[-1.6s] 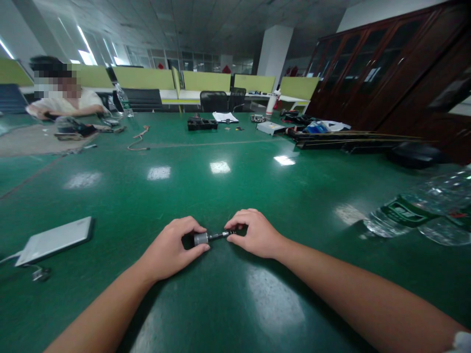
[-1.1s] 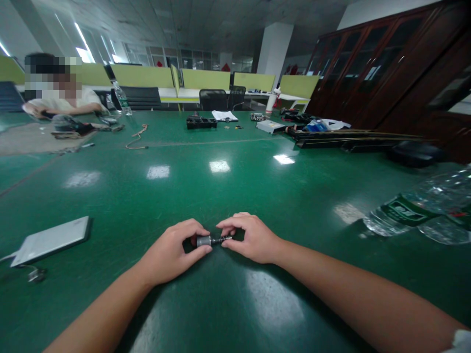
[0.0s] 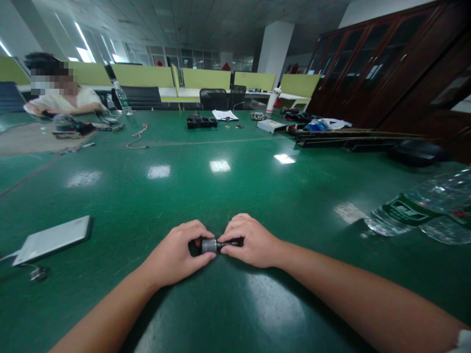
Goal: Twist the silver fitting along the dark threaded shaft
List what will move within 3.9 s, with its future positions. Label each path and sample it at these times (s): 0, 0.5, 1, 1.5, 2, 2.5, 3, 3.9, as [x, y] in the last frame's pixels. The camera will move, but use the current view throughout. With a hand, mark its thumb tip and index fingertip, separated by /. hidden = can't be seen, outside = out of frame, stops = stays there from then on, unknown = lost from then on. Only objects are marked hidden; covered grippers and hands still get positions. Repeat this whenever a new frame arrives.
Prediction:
silver cylindrical fitting with dark shaft: [213, 245] [212, 246] [210, 245] [206, 241] [205, 240] [204, 238] [205, 239] [208, 242]
small black coil spring: [227, 243] [227, 245] [225, 244] [231, 237] [231, 237] [235, 229] [229, 235] [222, 240]
left hand: [212, 254]/[216, 244] [212, 255]/[216, 244] [209, 255]/[213, 244] [205, 250]/[208, 240] [205, 248]/[207, 239] [205, 247]/[204, 239] [206, 251]/[205, 240] [210, 252]/[209, 242]
right hand: [222, 251]/[217, 247] [223, 251]/[219, 248] [224, 252]/[222, 247] [225, 247]/[224, 243] [225, 246]/[224, 241] [232, 234]/[231, 232] [226, 243]/[221, 236] [222, 246]/[217, 240]

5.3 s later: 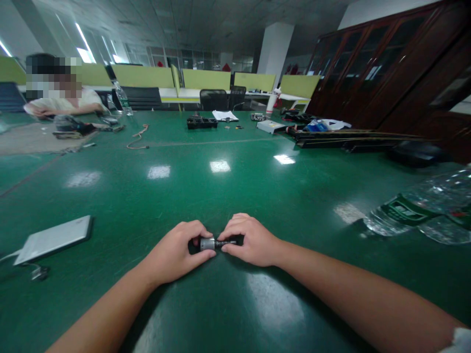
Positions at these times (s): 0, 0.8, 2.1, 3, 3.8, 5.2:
silver cylindrical fitting with dark shaft: [210, 243] [211, 244] [207, 239] [200, 232] [210, 240] [211, 241]
small black coil spring: [224, 242] [225, 243] [231, 235] [236, 225] [223, 240] [225, 241]
left hand: [213, 253]/[210, 243] [213, 253]/[211, 244] [210, 246]/[207, 240] [203, 238]/[201, 232] [212, 246]/[212, 239] [214, 249]/[212, 242]
right hand: [223, 249]/[219, 244] [222, 252]/[219, 245] [228, 241]/[227, 239] [233, 230]/[230, 229] [223, 248]/[218, 239] [222, 250]/[222, 244]

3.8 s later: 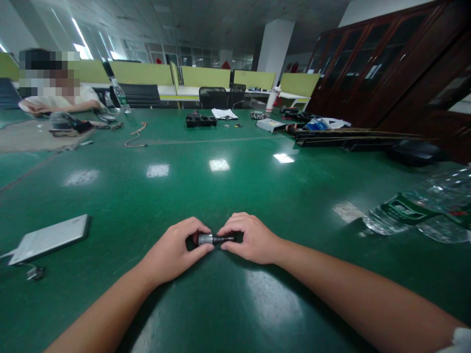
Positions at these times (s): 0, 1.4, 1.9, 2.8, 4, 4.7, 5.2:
small black coil spring: [222, 239] [224, 241] [230, 234] [229, 229] [226, 241] [236, 233] [233, 232]
right hand: [223, 247]/[217, 239] [221, 250]/[221, 244] [225, 241]/[224, 238] [224, 234]/[223, 229] [223, 248]/[220, 245] [230, 241]/[231, 238] [225, 242]/[227, 238]

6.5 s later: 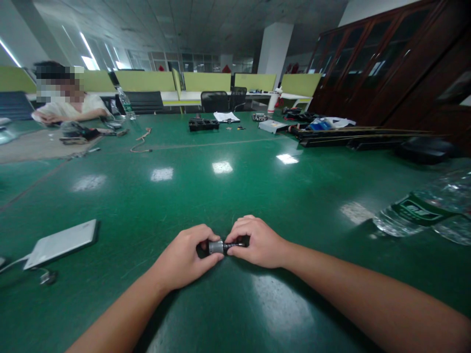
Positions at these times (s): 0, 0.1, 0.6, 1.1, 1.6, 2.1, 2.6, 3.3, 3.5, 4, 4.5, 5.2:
silver cylindrical fitting with dark shaft: [219, 247] [218, 247] [213, 244] [208, 239] [207, 237] [208, 240] [211, 242] [214, 244] [219, 247] [219, 246] [219, 246] [215, 241]
small black coil spring: [233, 245] [232, 245] [229, 242] [236, 235] [238, 231] [234, 233] [224, 241] [228, 242] [232, 244] [233, 244] [233, 245] [232, 240]
left hand: [220, 255]/[219, 249] [219, 255]/[218, 248] [214, 253]/[215, 245] [208, 247]/[209, 240] [208, 244]/[208, 237] [211, 251]/[209, 241] [212, 249]/[213, 241] [215, 253]/[217, 244] [220, 257]/[220, 247] [221, 255]/[220, 247] [221, 255]/[220, 246] [215, 249]/[216, 239]
right hand: [228, 251]/[226, 248] [228, 251]/[226, 248] [229, 250]/[228, 244] [232, 242]/[232, 239] [233, 237]/[232, 234] [233, 239]/[229, 235] [228, 243]/[222, 234] [229, 251]/[220, 241] [228, 251]/[223, 247] [230, 253]/[225, 248] [231, 253]/[228, 250] [229, 248]/[228, 243]

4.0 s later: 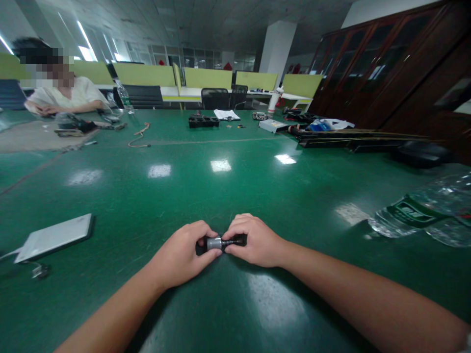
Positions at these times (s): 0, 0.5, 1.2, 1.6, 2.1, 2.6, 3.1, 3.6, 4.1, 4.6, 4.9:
silver cylindrical fitting with dark shaft: [217, 243] [217, 243] [213, 238] [210, 235] [207, 231] [208, 234] [209, 236] [212, 240] stops
small black coil spring: [231, 241] [231, 242] [230, 238] [234, 232] [236, 228] [229, 232] [222, 235] [225, 238] [229, 240] stops
left hand: [218, 252]/[217, 243] [218, 252]/[217, 243] [212, 246]/[213, 236] [209, 244]/[210, 235] [206, 238]/[207, 231] [209, 237]/[210, 234] [210, 242]/[211, 237] [213, 247]/[213, 241] [217, 250]/[217, 244] stops
right hand: [227, 250]/[223, 245] [229, 251]/[225, 247] [226, 245]/[226, 240] [229, 240]/[228, 236] [232, 232]/[230, 229] [230, 236]/[226, 233] [226, 239]/[221, 232] [225, 244]/[219, 238] [225, 248]/[221, 243] stops

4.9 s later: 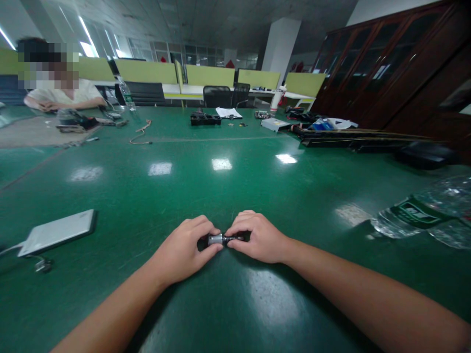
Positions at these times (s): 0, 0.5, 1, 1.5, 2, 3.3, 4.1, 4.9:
silver cylindrical fitting with dark shaft: [218, 238] [215, 236] [211, 232] [208, 230] [207, 229] [214, 236] stops
small black coil spring: [232, 237] [229, 236] [234, 231] [239, 229] [237, 226] [227, 234] [230, 237] [230, 236]
left hand: [220, 246]/[220, 241] [216, 243]/[217, 239] [211, 240]/[211, 234] [209, 234]/[210, 231] [207, 234]/[208, 230] [214, 245]/[214, 237] stops
right hand: [229, 244]/[225, 241] [228, 246]/[226, 239] [230, 238]/[230, 235] [233, 234]/[232, 231] [232, 231]/[231, 228] [228, 240]/[224, 235] [228, 243]/[224, 239] [227, 244]/[228, 237]

